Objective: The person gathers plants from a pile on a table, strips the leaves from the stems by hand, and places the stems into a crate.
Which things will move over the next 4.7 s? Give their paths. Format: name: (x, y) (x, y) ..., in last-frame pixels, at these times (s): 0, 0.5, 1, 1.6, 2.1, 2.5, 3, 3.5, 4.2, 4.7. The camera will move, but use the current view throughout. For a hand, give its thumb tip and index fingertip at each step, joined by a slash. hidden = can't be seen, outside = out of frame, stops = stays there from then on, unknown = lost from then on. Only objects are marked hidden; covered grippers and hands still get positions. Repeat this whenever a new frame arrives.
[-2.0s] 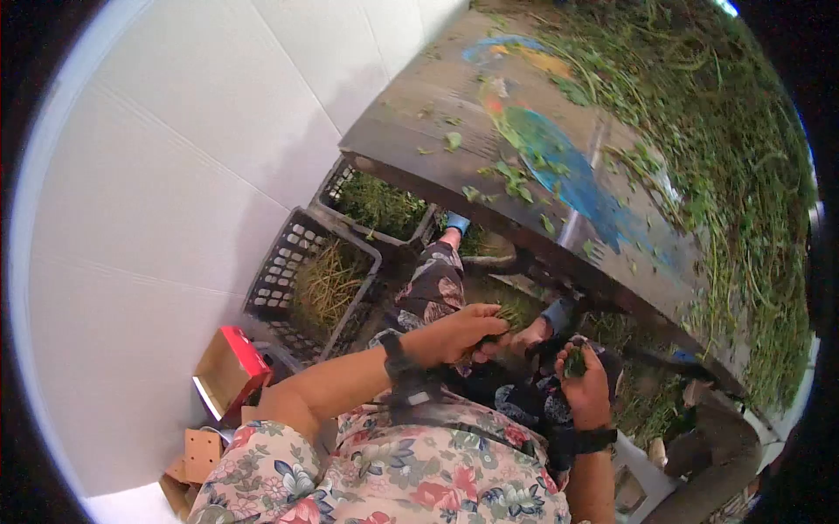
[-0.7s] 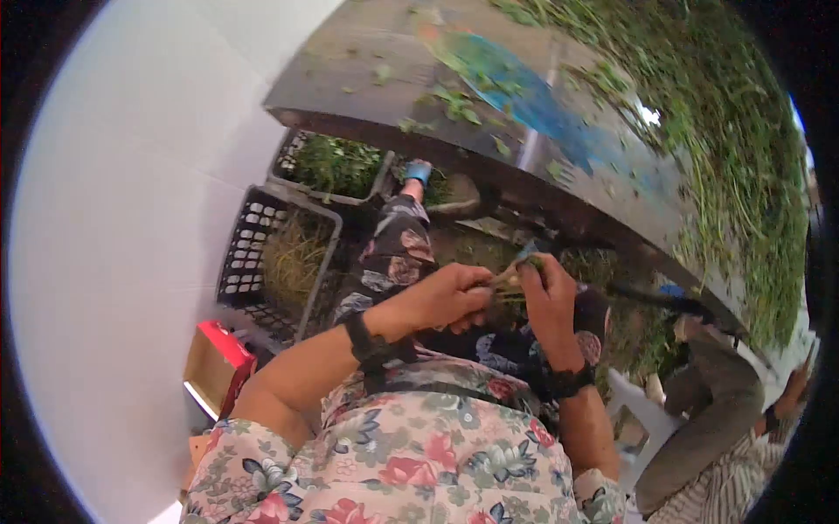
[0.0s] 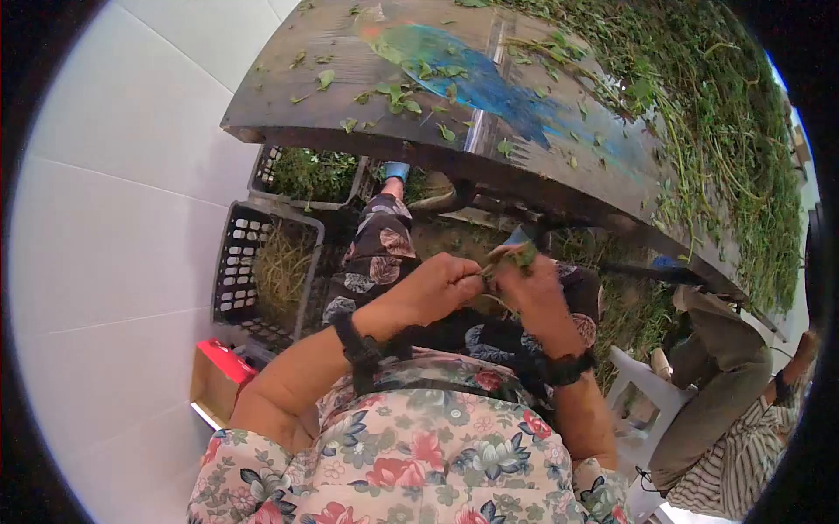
small bunch of plant stems: (494, 269) (479, 275) (449, 281) (253, 272) hidden hidden hidden hidden hidden hidden
left hand: (483, 284)/(473, 296) (461, 285)/(450, 304) (432, 295)/(433, 304) (247, 282)/(244, 278) (326, 251)/(335, 250) (352, 231)/(364, 221) (431, 117)/(430, 77) (442, 145)/(430, 82) (524, 130)/(518, 84) (533, 124)/(535, 79)
right hand: (501, 262)/(497, 254) (592, 246)/(592, 250) (532, 256)/(533, 242) (575, 255)/(572, 256) (577, 262)/(573, 256) (592, 277)/(588, 272) (628, 290)/(624, 283) (717, 283)/(734, 257) (670, 63)/(660, 31) (720, 89)/(736, 71)

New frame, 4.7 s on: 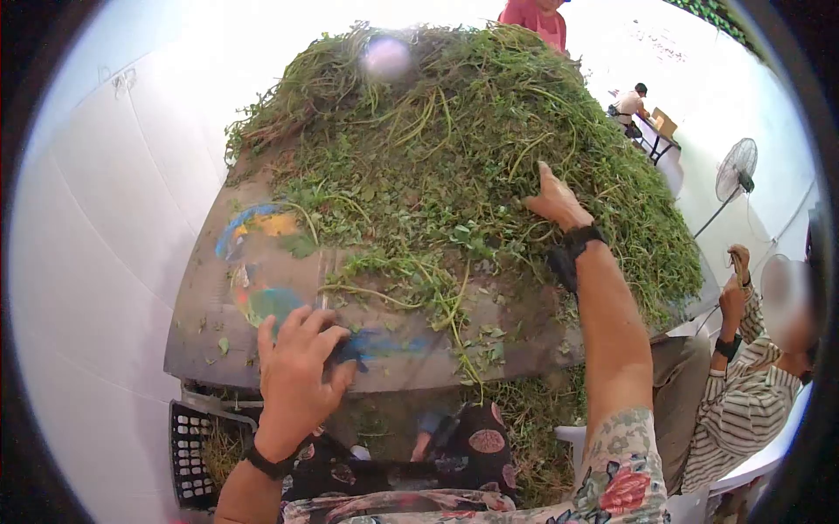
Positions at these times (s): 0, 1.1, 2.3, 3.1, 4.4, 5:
forked leafy stem: hidden (561, 232) (523, 243) (402, 386) (403, 417) (417, 434)
left hand: (347, 364)/(339, 334) (353, 376)/(345, 346) (297, 347)/(293, 306) (401, 420)/(401, 405) (401, 459)/(395, 449) (405, 475)/(403, 466)
right hand: (530, 198)/(545, 164) (583, 232)/(585, 244) (575, 184)/(542, 186) (429, 380)/(418, 374) (420, 434)/(414, 417) (463, 414)/(453, 395)

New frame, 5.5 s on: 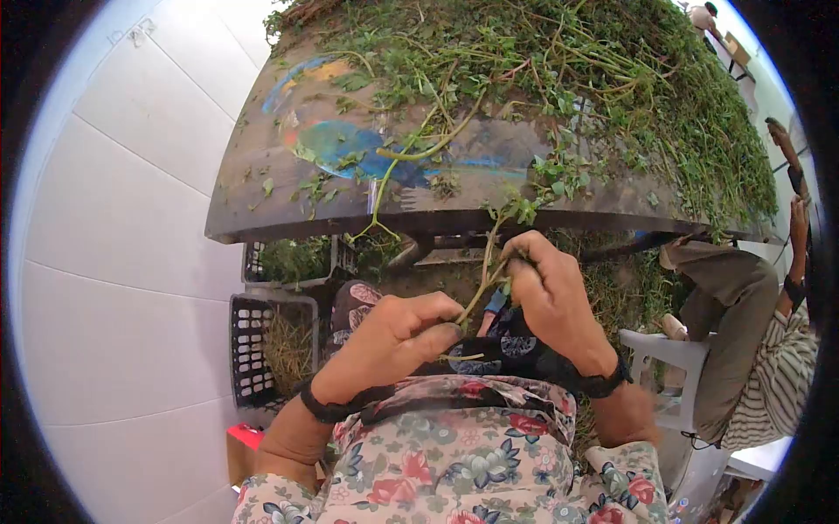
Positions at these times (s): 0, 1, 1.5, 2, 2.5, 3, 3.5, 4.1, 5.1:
forked leafy stem: (484, 284) (475, 288) (474, 296) (467, 313) (454, 318) (436, 308) (423, 312) hidden hidden
left hand: (452, 339)/(459, 326) (464, 306)/(455, 324) (454, 316)/(454, 307) (449, 327)/(445, 324) (446, 333)/(440, 330) (420, 329)/(417, 331) (405, 333)/(401, 333) (292, 320)/(297, 311) (299, 268)/(325, 271)
right hand: (512, 270)/(509, 259) (498, 293)/(483, 287) (510, 294)/(505, 269) (490, 322)/(479, 315) (483, 303)/(476, 296) (458, 294)/(453, 297) (448, 297)/(447, 292) (510, 285)/(506, 280) (488, 207)/(474, 172)

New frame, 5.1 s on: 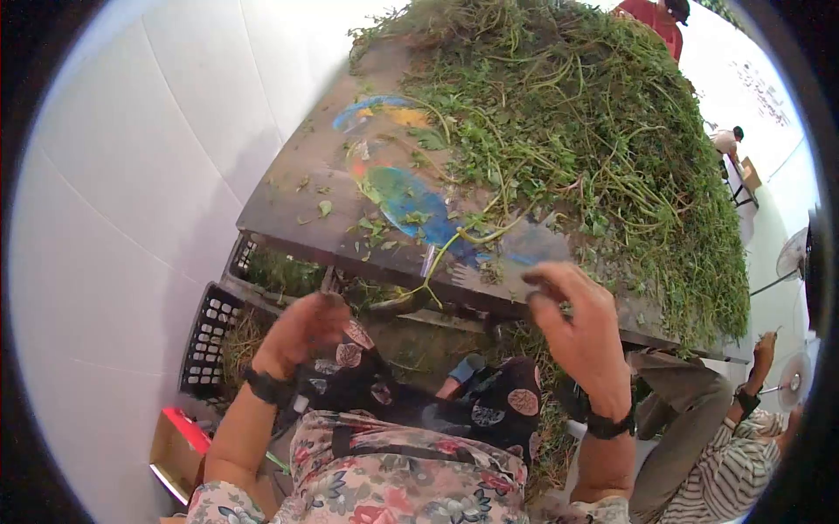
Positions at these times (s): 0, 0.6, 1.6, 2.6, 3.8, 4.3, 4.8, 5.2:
thick branching leafy stem: (499, 232) (658, 155) (487, 269) (468, 315) (472, 340) (457, 356) (465, 372) (451, 387)
handful of green leaves: hidden hidden hidden hidden hidden (496, 391) (548, 367) (486, 405)
left hand: (317, 292)/(338, 303) (423, 282)/(447, 305) (475, 298)/(496, 277) (468, 348)/(470, 328) (475, 373)/(469, 361) (457, 383)/(455, 373) (454, 403)/(451, 391) (448, 405)/(449, 393)
right hand: (533, 305)/(532, 275) (713, 184)/(712, 164) (538, 339)/(549, 333) (489, 372)/(493, 328) (490, 362)/(487, 353) (488, 388)/(487, 369) (521, 373)/(520, 355) (490, 409)/(476, 384)

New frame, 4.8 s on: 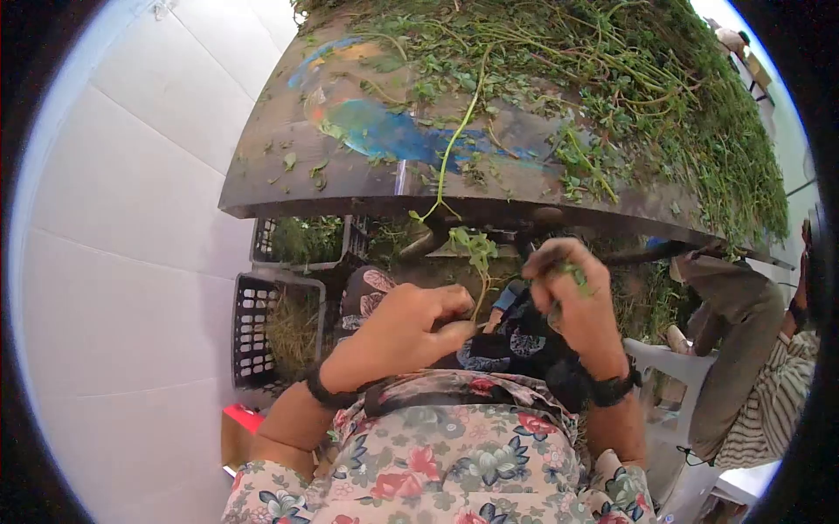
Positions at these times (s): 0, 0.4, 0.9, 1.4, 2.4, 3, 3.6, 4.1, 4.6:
thick branching leafy stem: (480, 296) (474, 316) (491, 326) (416, 256) (442, 292) (402, 278) (355, 239) (410, 225) (428, 247)
long thin green stem with forked tip: (463, 127) (463, 127) (463, 127) (463, 127) (463, 127) (463, 127) (467, 120) (449, 208) (451, 230)
handful of green leaves: (572, 276) (507, 332) (560, 272) (534, 292) (504, 317) (498, 319) (525, 321) (552, 323) (574, 265)
left hand: (465, 334)/(461, 321) (461, 338)/(461, 323) (467, 336)/(465, 326) (405, 233)/(416, 231) (452, 303)/(456, 293) (435, 294)/(441, 279) (372, 245)/(373, 240) (427, 230)/(460, 223) (454, 274)/(465, 292)
right hand: (541, 287)/(536, 266) (515, 336)/(491, 308) (531, 283)/(531, 269) (512, 304)/(504, 293) (483, 311)/(478, 292) (474, 312)/(465, 294) (452, 206)/(440, 184) (521, 320)/(510, 294) (564, 266)/(562, 254)

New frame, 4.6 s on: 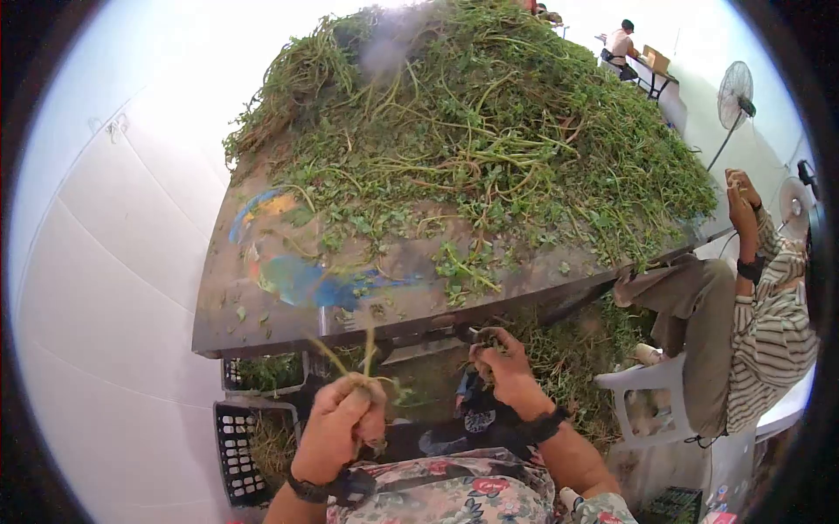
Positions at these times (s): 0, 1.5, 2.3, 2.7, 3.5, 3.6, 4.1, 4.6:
thick branching leafy stem: (345, 372) (248, 273) (258, 306) (280, 293) (166, 367) (172, 392) (217, 423) hidden
long thin green stem with forked tip: (370, 351) (261, 319) hidden hidden (177, 362) (181, 384) hidden hidden
handful of green leaves: (488, 347) hidden hidden hidden (251, 207) (226, 209) hidden hidden
left hand: (367, 387)/(379, 398) (257, 273)/(263, 276) (261, 286)/(270, 285) (276, 266)/(285, 277) (157, 358)/(165, 364) (166, 385)/(173, 390) (194, 433)/(193, 438) (190, 266)/(194, 268)
right hand: (478, 351)/(476, 341) (502, 361)/(499, 365) (486, 375)/(489, 382) (480, 385)/(488, 395) (249, 209)/(246, 216) (224, 207)/(223, 213) (183, 188)/(183, 194) (418, 103)/(409, 112)

